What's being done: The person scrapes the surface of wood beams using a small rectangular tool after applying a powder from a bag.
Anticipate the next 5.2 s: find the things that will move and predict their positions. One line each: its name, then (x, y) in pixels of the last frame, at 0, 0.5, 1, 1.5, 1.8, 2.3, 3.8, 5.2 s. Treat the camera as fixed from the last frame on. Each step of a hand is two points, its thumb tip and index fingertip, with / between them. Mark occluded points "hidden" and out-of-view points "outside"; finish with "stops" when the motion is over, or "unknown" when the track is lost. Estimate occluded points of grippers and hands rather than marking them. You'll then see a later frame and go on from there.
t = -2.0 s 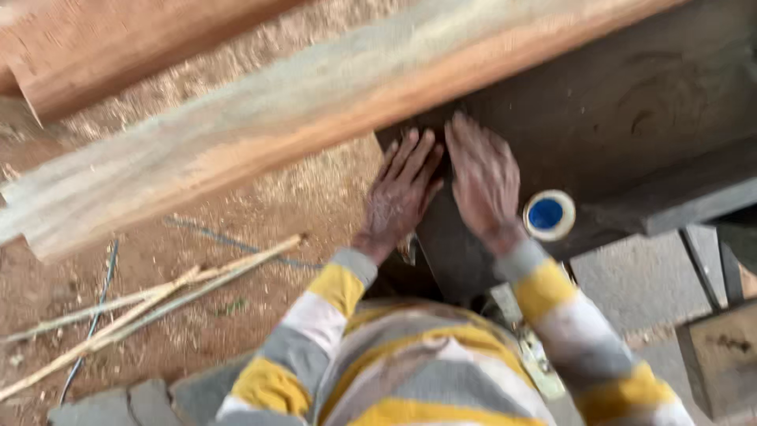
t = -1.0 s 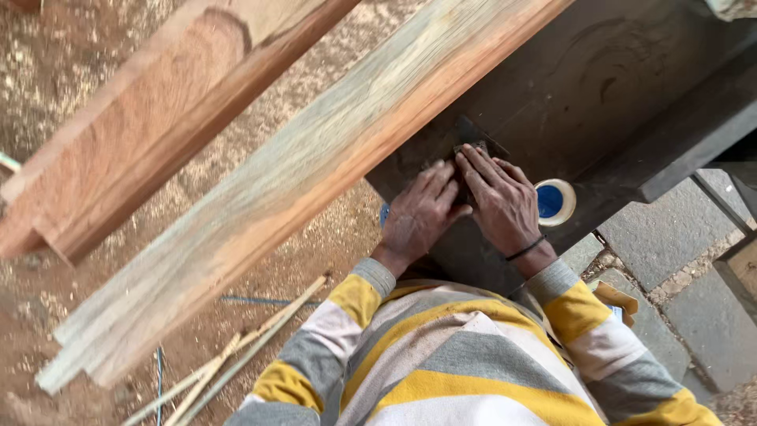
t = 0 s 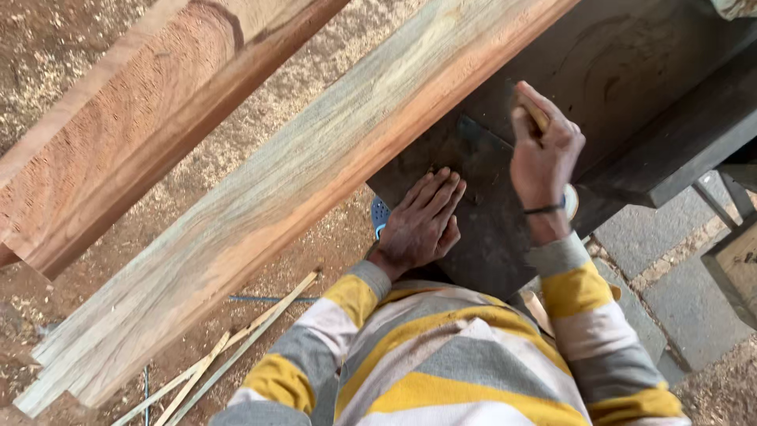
wooden-handled scraper with flat blade: (531, 112) (451, 177) (481, 164) (513, 151) (532, 143) (534, 145) (475, 71) (482, 79)
small rectangular metal plate: (483, 142) (483, 142) (483, 142) (483, 142) (483, 142) (476, 181) (440, 105) (445, 108)
left hand: (452, 220)/(460, 183) (451, 221)/(456, 185) (452, 226)/(458, 187) (452, 219)/(458, 184) (471, 207)/(434, 143) (464, 193)/(447, 155) (434, 115)/(433, 69) (435, 119)/(434, 75)
right hand: (505, 125)/(499, 113) (462, 177)/(452, 146) (464, 169)/(456, 140) (506, 110)/(498, 84) (523, 143)/(526, 126) (524, 145)/(527, 133) (488, 65)/(476, 52) (492, 69)/(485, 61)

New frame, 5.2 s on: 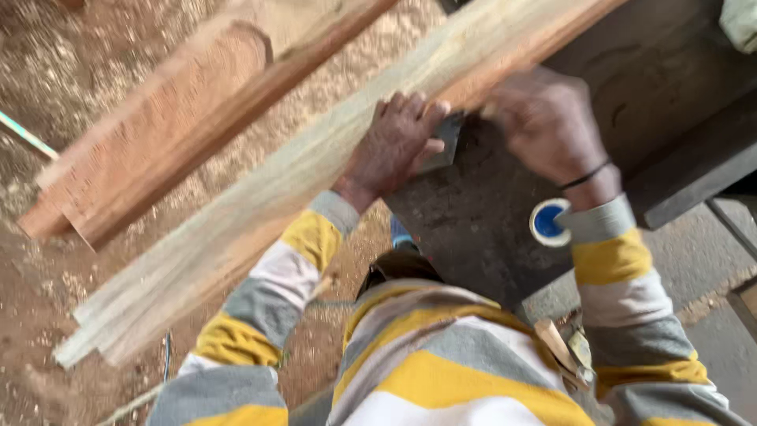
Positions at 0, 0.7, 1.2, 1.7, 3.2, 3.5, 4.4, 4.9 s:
wooden-handled scraper with flat blade: (483, 111) (485, 99) (478, 120) (487, 116) (464, 145) (457, 145) (461, 128) (463, 131)
right hand: (492, 103)/(486, 95) (498, 101)/(491, 94) (492, 113)/(481, 103) (501, 119)/(483, 105) (485, 150)/(465, 134) (478, 162)/(457, 138) (485, 139)/(464, 123) (485, 139)/(462, 126)

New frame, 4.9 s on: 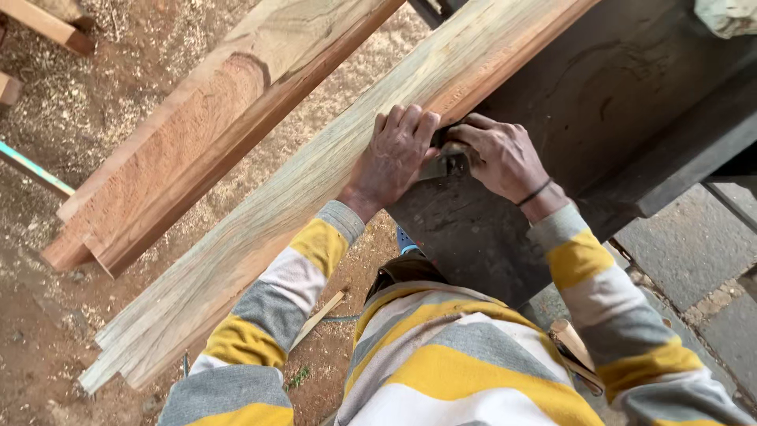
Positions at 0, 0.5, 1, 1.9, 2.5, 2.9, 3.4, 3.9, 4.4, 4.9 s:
wooden-handled scraper with flat blade: (453, 142) (487, 148) (445, 151) (448, 133) (440, 138) (447, 145) (446, 144) (450, 141) (453, 139) (458, 124)
small rectangular metal plate: (436, 155) (435, 152) (426, 153) (430, 142) (426, 145) (429, 151) (435, 144) (436, 143) (437, 135) (437, 129)
left hand: (435, 156)/(430, 122) (431, 159)/(424, 138) (424, 165)/(412, 143) (425, 155)/(412, 137) (421, 160)/(409, 141) (420, 158)/(410, 146) (429, 149)/(416, 134) (429, 149)/(417, 137) (430, 145)/(417, 129) (424, 137)/(412, 130)
right hand: (475, 147)/(452, 137) (491, 146)/(484, 140) (471, 156)/(447, 146) (479, 145)/(457, 139) (475, 156)/(450, 144) (477, 150)/(450, 140) (472, 144)/(452, 140) (474, 151)/(456, 139) (479, 147)/(457, 140) (488, 134)/(459, 132)

